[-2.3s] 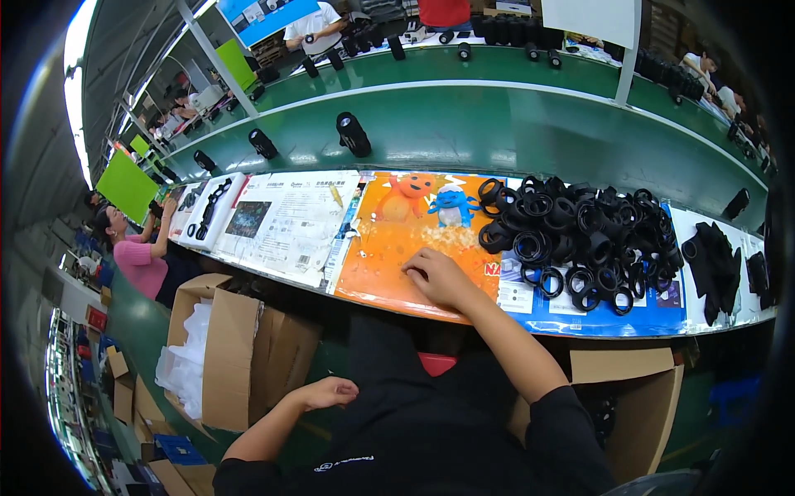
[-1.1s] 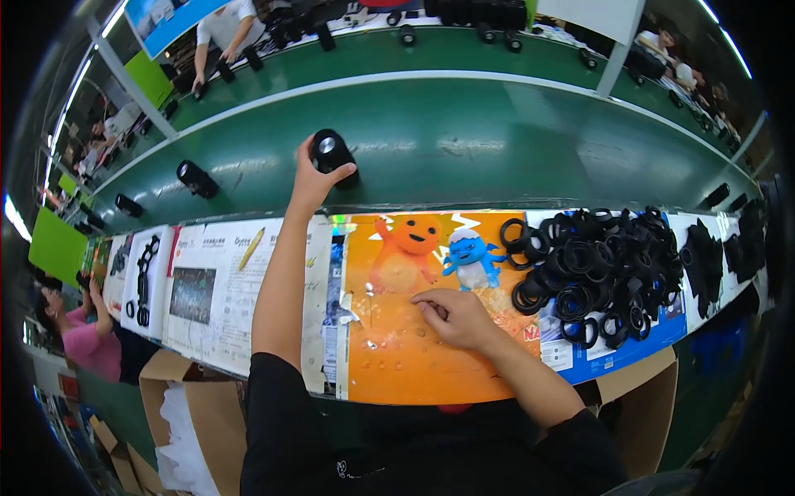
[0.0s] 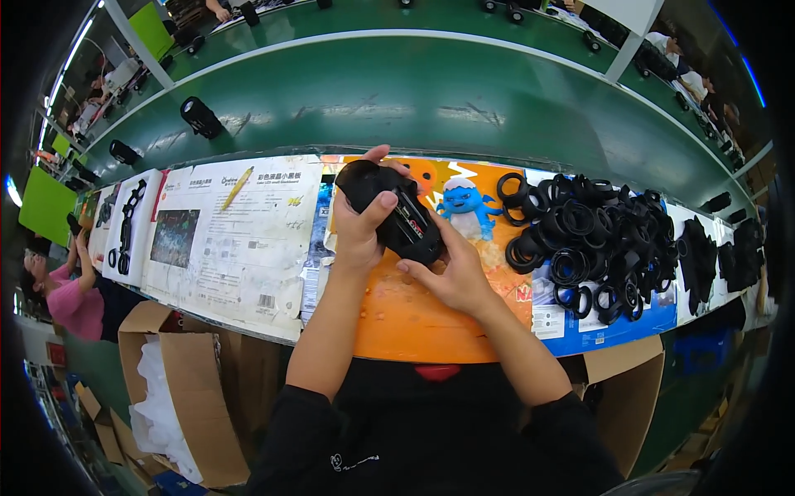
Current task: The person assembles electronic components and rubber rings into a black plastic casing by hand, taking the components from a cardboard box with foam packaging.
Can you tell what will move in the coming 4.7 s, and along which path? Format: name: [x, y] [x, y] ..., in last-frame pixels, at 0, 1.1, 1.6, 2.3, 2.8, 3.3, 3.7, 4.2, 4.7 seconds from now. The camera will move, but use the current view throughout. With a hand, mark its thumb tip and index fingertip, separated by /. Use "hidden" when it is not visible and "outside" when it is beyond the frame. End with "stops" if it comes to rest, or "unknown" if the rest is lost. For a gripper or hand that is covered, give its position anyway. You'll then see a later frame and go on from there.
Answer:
black cylindrical speaker casing: [391, 212] [409, 223] [404, 225] [407, 230] [408, 235] [402, 237] [403, 234] [412, 234] [423, 226]
black rubber ring: [512, 187] [512, 187] [512, 187] [460, 174] [426, 195] [420, 197] [423, 201] [426, 207] [441, 168]
left hand: [394, 195]/[385, 148] [415, 232]/[423, 181] [402, 215]/[415, 179] [428, 222]/[426, 181] [444, 234]/[438, 188] [444, 229]/[437, 182] [443, 232]/[436, 180] [452, 238]/[444, 193] [462, 246]/[449, 196]
right hand: [400, 268]/[422, 211] [410, 275]/[427, 222] [410, 272]/[424, 242] [475, 181]/[467, 173] [451, 198]/[444, 193] [457, 217]/[422, 187] [468, 222]/[421, 208] [434, 173]/[423, 171] [418, 187]/[421, 193]

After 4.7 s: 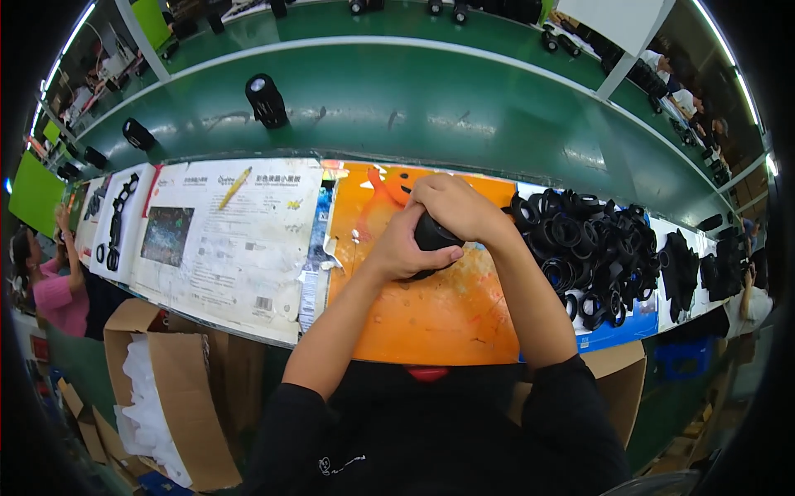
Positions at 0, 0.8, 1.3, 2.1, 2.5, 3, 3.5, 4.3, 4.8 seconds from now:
black cylindrical speaker casing: [432, 236] [431, 144] [463, 110] [507, 121] stops
black cylindrical speaker casing: [266, 102] [266, 102] [280, 102] [405, 202] [384, 207] [391, 209] [394, 213] [394, 221] [414, 231]
black rubber ring: [446, 183] [465, 133] [470, 95] [516, 104] stops
black rubber ring: hidden hidden hidden hidden hidden hidden hidden [535, 206] [432, 182]
left hand: [459, 255]/[446, 207] [367, 170]/[376, 164] [303, 95]/[264, 88] [394, 185]/[391, 165] [348, 187]/[354, 159] [382, 214]/[385, 171] [394, 216]/[396, 180] [406, 205]/[401, 178] [435, 229]/[427, 193]
right hand: [418, 198]/[418, 204] [445, 126]/[465, 109] [465, 124]/[477, 88] [408, 249]/[426, 202] [394, 259]/[417, 203] [398, 269]/[419, 215] [399, 272]/[416, 217] [523, 223]/[530, 221] [449, 186]/[447, 186]

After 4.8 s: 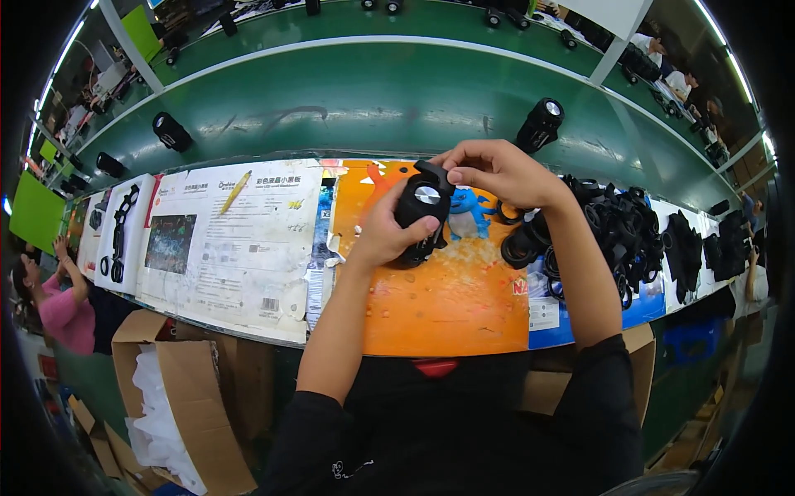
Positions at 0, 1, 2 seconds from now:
black cylindrical speaker casing: [419, 219] [414, 218] [432, 228]
black rubber ring: [434, 172] [430, 189] hidden
left hand: [438, 219]/[429, 184] [442, 218]/[429, 180] [458, 235]/[438, 195]
right hand: [450, 175]/[448, 175] [460, 204]/[419, 195] [412, 178]/[415, 189]

